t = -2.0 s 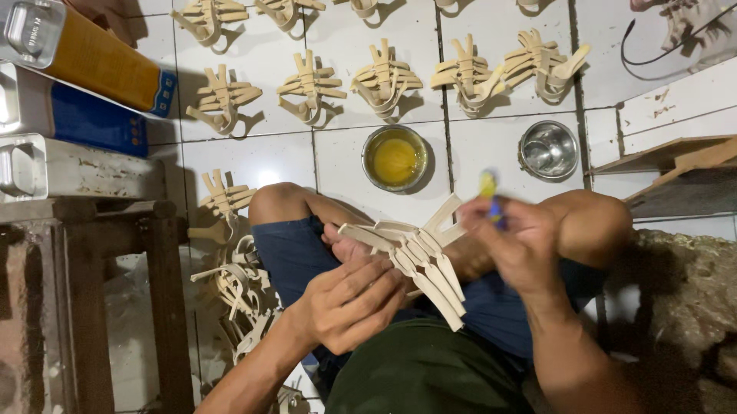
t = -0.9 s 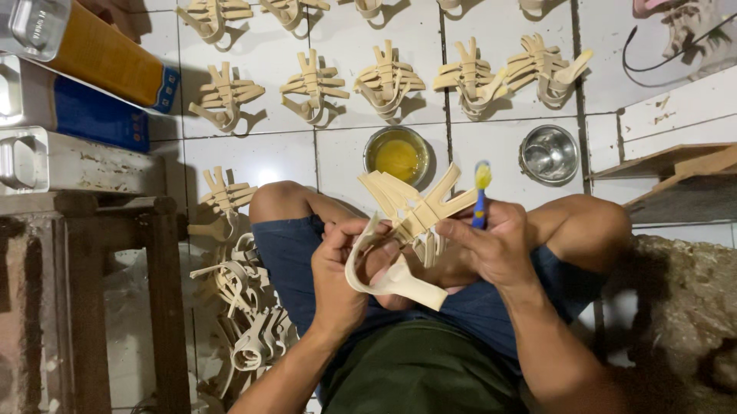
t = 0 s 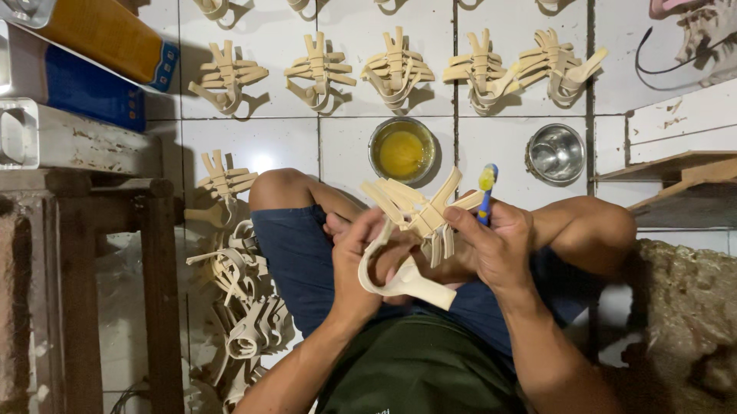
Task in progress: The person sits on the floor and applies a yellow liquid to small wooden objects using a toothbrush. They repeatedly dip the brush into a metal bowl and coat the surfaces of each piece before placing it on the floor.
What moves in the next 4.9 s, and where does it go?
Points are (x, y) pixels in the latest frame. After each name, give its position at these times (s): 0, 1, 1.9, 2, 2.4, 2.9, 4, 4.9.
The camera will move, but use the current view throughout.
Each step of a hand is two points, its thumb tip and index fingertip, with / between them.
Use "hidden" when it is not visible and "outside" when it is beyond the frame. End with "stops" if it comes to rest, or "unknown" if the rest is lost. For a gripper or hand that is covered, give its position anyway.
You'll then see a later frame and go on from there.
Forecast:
blue and yellow toothbrush: (486, 201) (409, 189) (427, 160) (470, 165) (475, 209) (490, 201) (459, 204) (477, 218)
beige woven sandal upper: (412, 230) (372, 249) (356, 251) (364, 258) (415, 270) (403, 266) (405, 281) (392, 269)
left hand: (406, 245)/(394, 213) (368, 273)/(385, 245) (359, 274)/(376, 237) (369, 278)/(386, 241) (412, 292)/(439, 258) (406, 293)/(428, 249) (407, 301)/(433, 272) (387, 316)/(419, 249)
right hand: (451, 213)/(451, 209) (403, 214)/(398, 208) (437, 169)/(435, 161) (479, 166)/(479, 168) (460, 233)/(450, 221) (472, 229)/(467, 201) (487, 222)/(472, 198) (488, 224)/(482, 206)

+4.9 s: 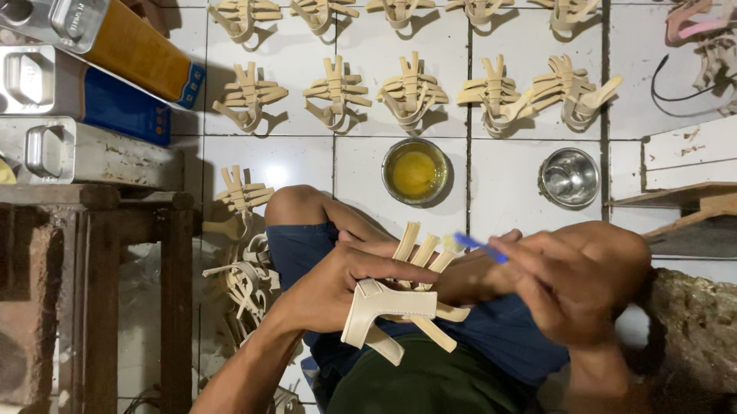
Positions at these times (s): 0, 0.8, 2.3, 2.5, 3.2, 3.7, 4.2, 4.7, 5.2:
blue and yellow toothbrush: (488, 250) (470, 237) (531, 187) (486, 232) (489, 235) (509, 197) (477, 237) (502, 208) (488, 239)
beige woven sandal upper: (403, 297) (401, 279) (392, 265) (405, 273) (396, 265) (394, 257) (387, 238) (375, 237) (378, 233)
left hand: (396, 345)/(430, 278) (410, 321)/(426, 260) (405, 259)/(401, 225) (423, 276)/(425, 239) (410, 267)/(423, 232) (403, 252)/(409, 231) (391, 227)/(398, 211) (386, 239)/(384, 201) (390, 227)/(396, 210)
right hand: (500, 256)/(494, 238) (493, 251)/(486, 229) (550, 213)/(548, 201) (501, 244)/(492, 224) (506, 245)/(500, 223) (519, 219)/(512, 201) (488, 248)/(484, 225) (511, 226)/(511, 204) (499, 247)/(498, 227)

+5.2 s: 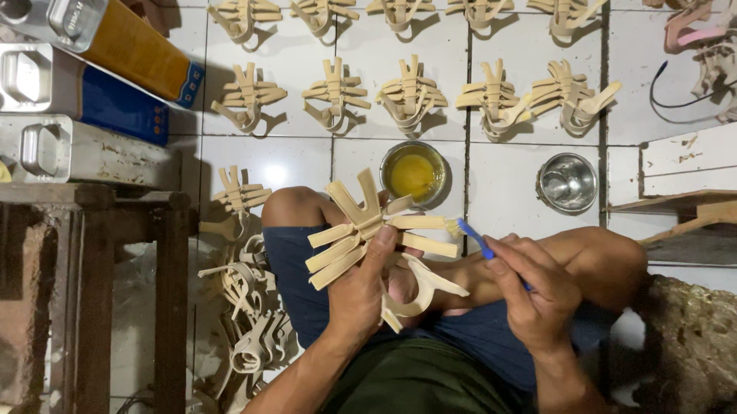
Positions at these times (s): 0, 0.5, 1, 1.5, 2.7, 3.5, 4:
blue and yellow toothbrush: (484, 246) (495, 216) (499, 224) (470, 250) (495, 285) (366, 122) (312, 95)
beige woven sandal upper: (373, 239) (367, 243) (363, 240) (327, 228) (379, 205) (355, 84) (329, 80)
left hand: (385, 234)/(391, 216) (383, 244)/(374, 199) (375, 233)/(368, 193) (385, 240)/(375, 207) (393, 201)/(414, 199) (345, 216)/(348, 198) (344, 211)/(347, 196)
right hand: (494, 255)/(493, 235) (510, 237)/(507, 216) (516, 244)/(510, 225) (489, 268)/(480, 249) (482, 270)/(477, 244) (358, 126)/(358, 118) (311, 100)/(312, 89)

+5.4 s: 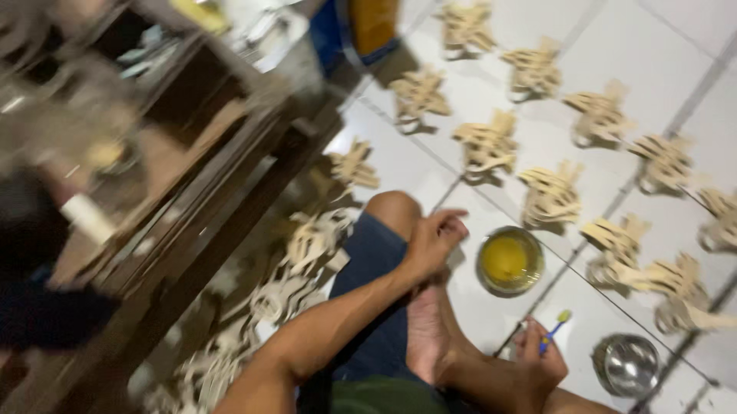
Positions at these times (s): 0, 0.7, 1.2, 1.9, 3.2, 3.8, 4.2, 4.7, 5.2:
blue and yellow toothbrush: (550, 335) (557, 312) (558, 321) (555, 321) outside (585, 363) (618, 390) (624, 396) (588, 412)
beige woven sandal upper: hidden hidden hidden (218, 355) (532, 368) (531, 355) (535, 355) (521, 388) (493, 384)
left hand: (471, 223)/(475, 203) (219, 319)/(220, 314) (240, 317)/(235, 295) (241, 384)/(240, 366) (532, 404)/(537, 378) (516, 396)/(537, 388) (509, 364)/(525, 335) (488, 373)/(511, 376) (473, 353)/(491, 322)
right hand: (535, 320)/(531, 316) (534, 303)/(524, 299) (539, 308)/(528, 305) (527, 312)/(523, 313) (557, 386)/(565, 379) (568, 362)/(536, 350) (556, 367)/(562, 354) (583, 391)/(552, 361) (531, 396)/(542, 373)

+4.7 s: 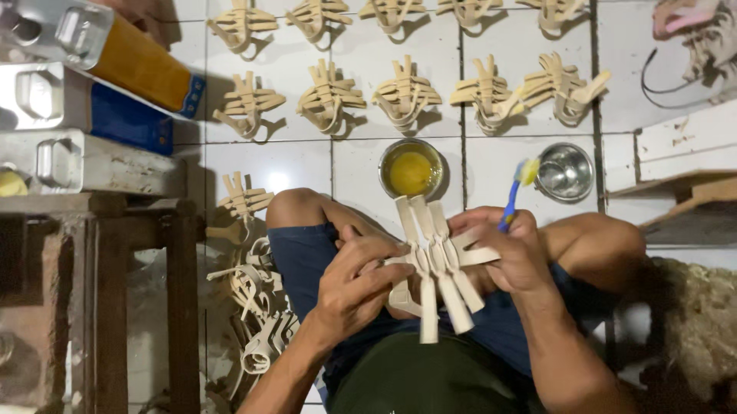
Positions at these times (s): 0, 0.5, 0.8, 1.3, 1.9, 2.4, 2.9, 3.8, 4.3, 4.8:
blue and yellow toothbrush: (512, 202) (490, 236) (516, 207) (492, 217) (485, 218) (486, 195) (500, 209) (488, 213) (486, 207) (435, 175)
beige woven sandal upper: (431, 260) (414, 274) (418, 252) (436, 259) (432, 260) (433, 248) (417, 240) (413, 247) (404, 246) (376, 258)
left hand: (391, 270)/(398, 260) (377, 264)/(387, 230) (408, 266)/(409, 247) (418, 263)/(424, 258) (426, 266)/(416, 255) (413, 270)/(403, 258) (400, 251)/(402, 229) (412, 262)/(409, 236) (371, 250)/(364, 234) (347, 237)/(353, 230)
right hand: (481, 224)/(456, 220) (445, 260)/(443, 236) (468, 237)/(458, 214) (459, 235)/(455, 234) (452, 235)/(448, 235) (455, 219)/(446, 227) (457, 235)/(452, 225) (445, 239)/(441, 233) (457, 223)/(449, 222) (440, 183)/(437, 174)

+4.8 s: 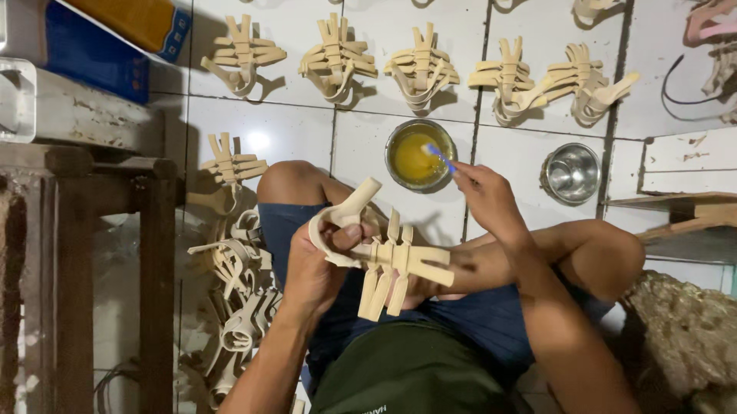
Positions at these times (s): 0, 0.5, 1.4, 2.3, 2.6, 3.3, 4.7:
blue and yellow toothbrush: (447, 163) (492, 176) (472, 225) (475, 233) (559, 205) (475, 235) (429, 165)
beige woven sandal upper: (386, 253) (383, 278) (449, 307) (435, 299) (423, 274) (426, 304) (386, 265)
left hand: (357, 227)/(362, 219) (368, 224)/(383, 223) (449, 253)/(444, 256) (419, 231)/(428, 230) (396, 230)/(401, 213) (415, 239)/(429, 226) (384, 283)/(399, 254)
right hand: (452, 173)/(449, 162) (504, 182)/(502, 182) (443, 257)/(452, 243) (493, 251)/(489, 232) (564, 236)/(556, 217) (498, 253)/(483, 234) (436, 169)/(434, 161)

